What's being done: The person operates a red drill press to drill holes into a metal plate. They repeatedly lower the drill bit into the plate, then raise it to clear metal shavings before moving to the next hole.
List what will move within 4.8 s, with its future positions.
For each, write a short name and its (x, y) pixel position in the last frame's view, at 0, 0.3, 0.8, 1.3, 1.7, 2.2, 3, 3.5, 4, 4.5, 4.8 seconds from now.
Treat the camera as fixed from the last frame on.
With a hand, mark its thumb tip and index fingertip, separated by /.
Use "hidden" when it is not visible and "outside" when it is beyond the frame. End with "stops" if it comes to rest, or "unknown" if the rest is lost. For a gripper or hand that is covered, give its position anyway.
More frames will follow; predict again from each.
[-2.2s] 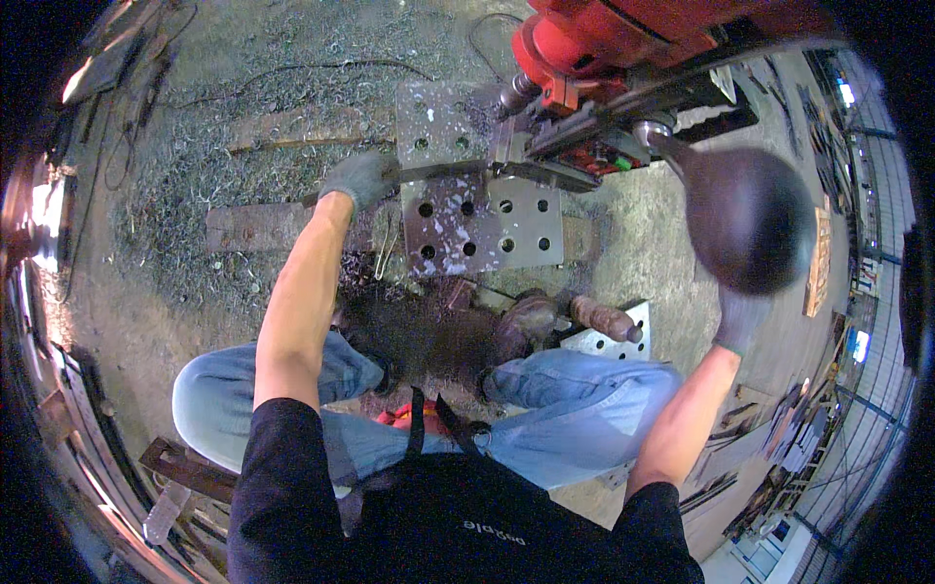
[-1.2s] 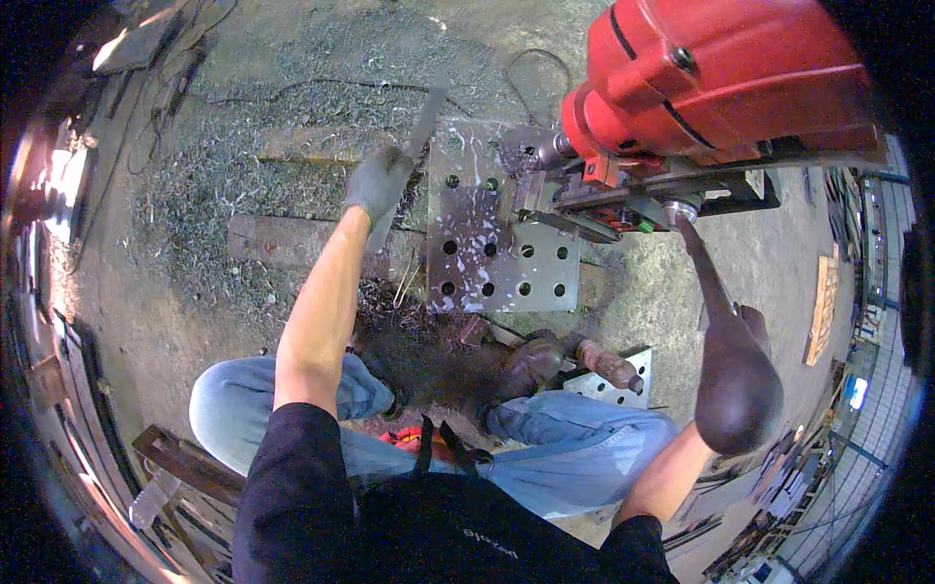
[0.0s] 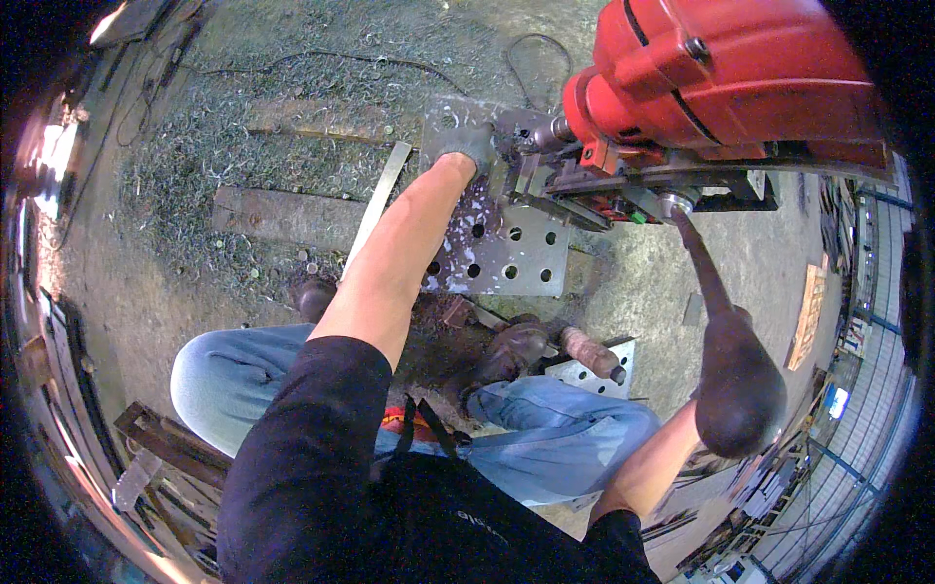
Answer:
red magnetic drill press: (650, 128) (636, 120) (613, 126) (651, 214) (644, 201) (657, 204) (640, 196) (635, 178) (600, 156) (627, 322) (595, 148)
left hand: (489, 146)/(480, 130) (439, 127)/(429, 121) (372, 180)/(362, 175) (810, 264)/(755, 218) (720, 14)/(669, 61) (859, 211)/(769, 176) (895, 307)/(810, 241) unknown
right hand: (722, 308)/(729, 308) (720, 309)/(730, 305) (716, 295)/(727, 300) (713, 319)/(719, 310) (729, 293)/(736, 297) (716, 274)/(724, 266) (716, 250)/(724, 239) (692, 243)/(699, 239) (774, 210)/(794, 198) (744, 337)/(832, 285) (713, 194)/(743, 166)

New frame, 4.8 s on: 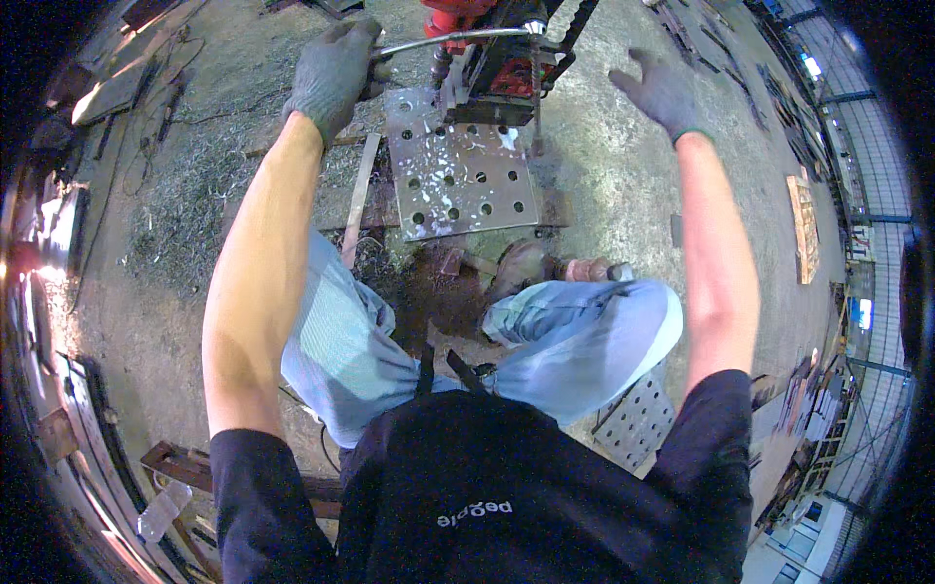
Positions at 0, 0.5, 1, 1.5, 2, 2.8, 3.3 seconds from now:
red magnetic drill press: (494, 53) (494, 62) (493, 69) (501, 76) (533, 89) (491, 81) (488, 83)
left hand: (376, 26)/(381, 36) (373, 97)/(370, 92) (368, 121)/(368, 119) (440, 52)/(426, 49) outside (359, 12)/(371, 16) (355, 23)/(365, 37)
right hand: (613, 74)/(633, 51) (555, 128)/(568, 132) (583, 131)/(597, 131) (657, 116)/(673, 110) outside (688, 78)/(697, 65) (686, 68)/(699, 56)

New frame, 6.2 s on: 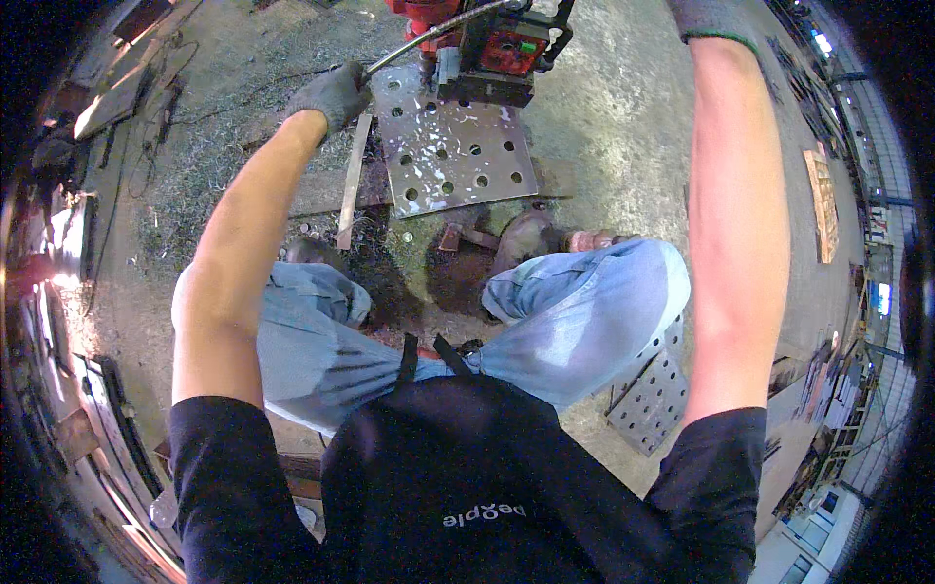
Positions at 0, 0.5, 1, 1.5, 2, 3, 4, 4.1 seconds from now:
red magnetic drill press: (485, 41) (482, 38) (470, 37) (474, 26) (478, 30) (472, 38) (462, 37) (462, 37)
left hand: (364, 88)/(353, 82) (383, 87)/(375, 79) (374, 97)/(365, 91) (372, 97)/(365, 89) (382, 93)/(368, 101) (372, 86)/(359, 84) (364, 9)/(332, 30) (362, 1)/(333, 22)

